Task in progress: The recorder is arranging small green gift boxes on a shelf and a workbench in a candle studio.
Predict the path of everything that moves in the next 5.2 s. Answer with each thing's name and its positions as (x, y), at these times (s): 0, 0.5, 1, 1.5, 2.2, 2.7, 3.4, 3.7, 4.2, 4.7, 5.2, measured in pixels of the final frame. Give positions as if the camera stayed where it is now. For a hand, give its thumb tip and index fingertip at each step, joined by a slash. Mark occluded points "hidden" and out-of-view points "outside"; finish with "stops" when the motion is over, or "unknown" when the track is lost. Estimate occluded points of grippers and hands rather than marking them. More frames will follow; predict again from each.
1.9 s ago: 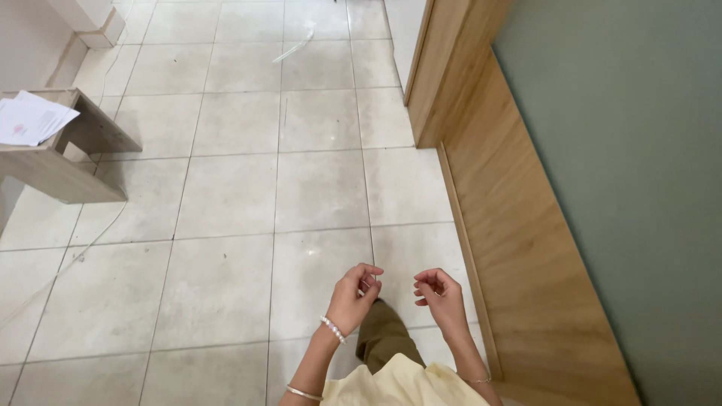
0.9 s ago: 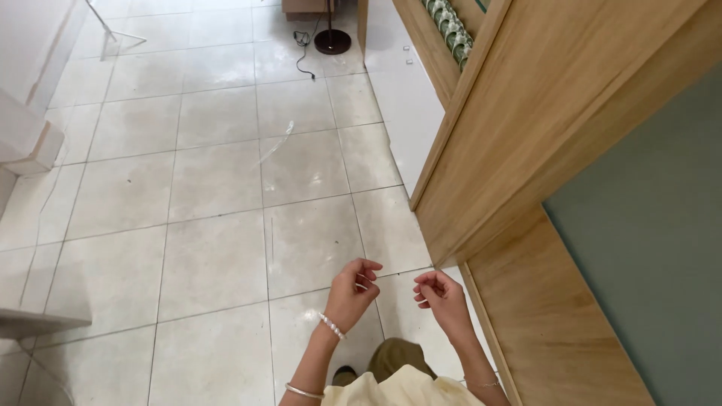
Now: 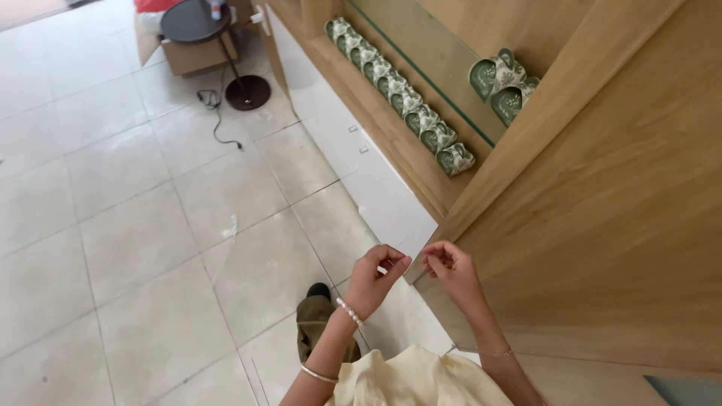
small green gift box: (496, 74) (496, 74) (502, 67) (483, 68) (425, 148) (427, 347) outside outside outside hidden hidden
left hand: (408, 262)/(404, 262) (418, 82)/(421, 82) (502, 49)/(512, 39) (475, 51)/(492, 40) (447, 101)/(441, 140) (472, 308)/(443, 348) outside outside outside unknown
right hand: (430, 254)/(424, 252) (468, 88)/(474, 83) (518, 50)/(525, 42) (499, 44)/(503, 42) (458, 116)/(451, 120) (457, 380)/(462, 354) outside outside outside unknown

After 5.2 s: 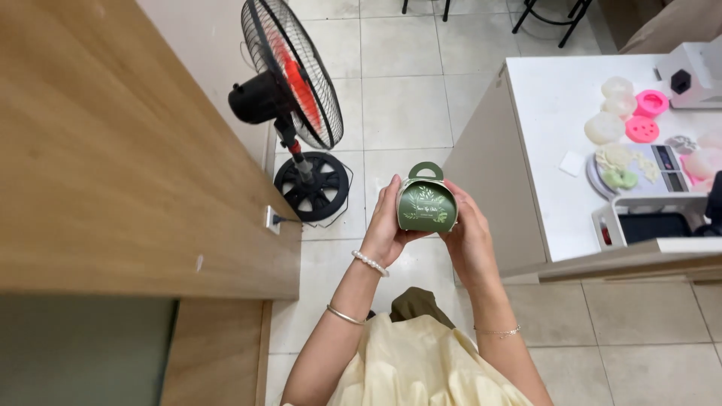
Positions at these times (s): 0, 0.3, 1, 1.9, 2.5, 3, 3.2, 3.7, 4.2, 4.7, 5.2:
small green gift box: (426, 204) (417, 85) outside outside outside outside outside outside outside outside outside
left hand: (392, 178)/(410, 182) (393, 59)/(422, 63) outside outside outside outside outside outside outside outside outside
right hand: (461, 199)/(443, 184) (447, 78)/(449, 66) outside outside outside outside outside outside outside outside outside

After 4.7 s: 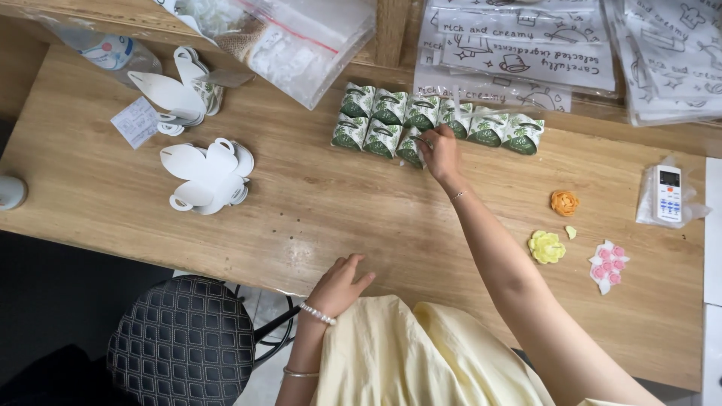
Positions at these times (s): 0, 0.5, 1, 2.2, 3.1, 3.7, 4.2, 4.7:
left hand: (372, 274)/(360, 255) (396, 166)/(382, 164) (396, 171)/(388, 165) outside outside outside outside outside
right hand: (420, 142)/(423, 138) (422, 142)/(425, 136) (413, 173)/(420, 163) outside outside outside outside outside

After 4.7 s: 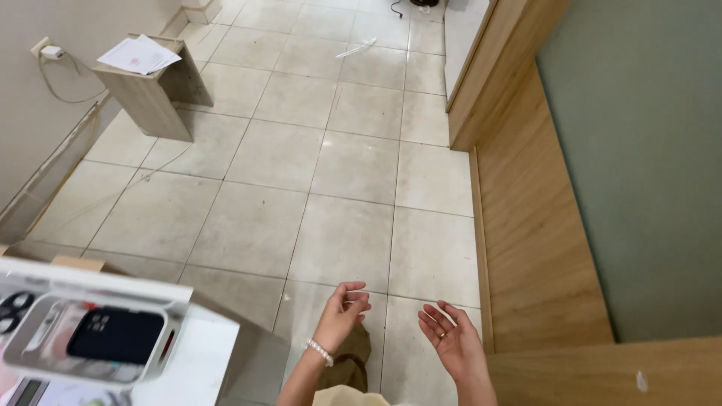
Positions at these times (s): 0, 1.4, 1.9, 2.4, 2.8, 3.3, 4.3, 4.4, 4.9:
left hand: (362, 300)/(363, 287) outside/(421, 3) outside outside outside outside outside outside outside
right hand: (450, 306)/(439, 303) (461, 7)/(455, 7) outside outside outside outside outside outside outside

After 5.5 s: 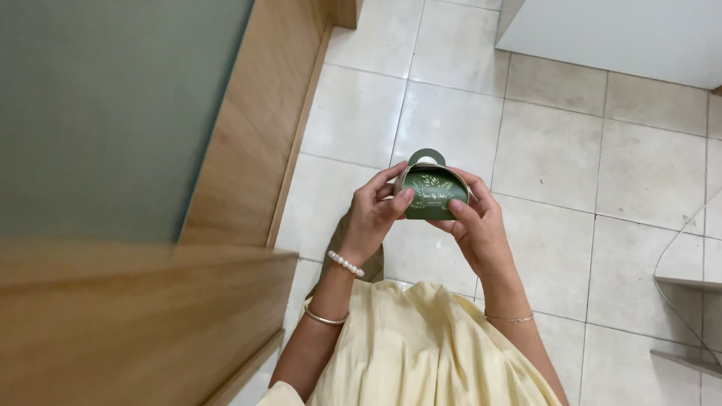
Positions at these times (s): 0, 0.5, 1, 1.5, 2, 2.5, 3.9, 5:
small green gift box: (432, 189) outside outside outside outside outside outside outside
left hand: (408, 188)/(407, 162) outside outside outside outside outside outside outside
right hand: (457, 195)/(447, 170) outside outside outside outside outside outside outside

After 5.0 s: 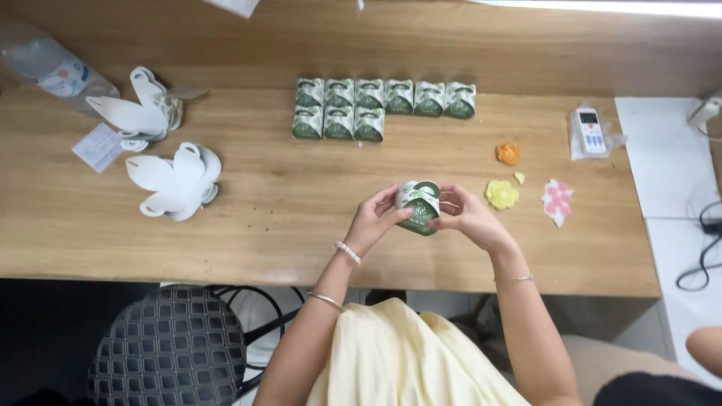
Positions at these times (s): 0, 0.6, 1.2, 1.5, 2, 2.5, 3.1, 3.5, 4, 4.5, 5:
small green gift box: (419, 208) (403, 128) (398, 125) (398, 125) hidden hidden hidden hidden hidden hidden hidden
left hand: (409, 213)/(401, 184) (393, 188)/(402, 186) (343, 229)/(353, 223) (329, 247)/(338, 237) outside outside outside outside outside outside outside
right hand: (432, 226)/(431, 191) (410, 145)/(413, 115) (401, 140)/(413, 107) (401, 160)/(411, 141) outside outside outside outside outside outside outside

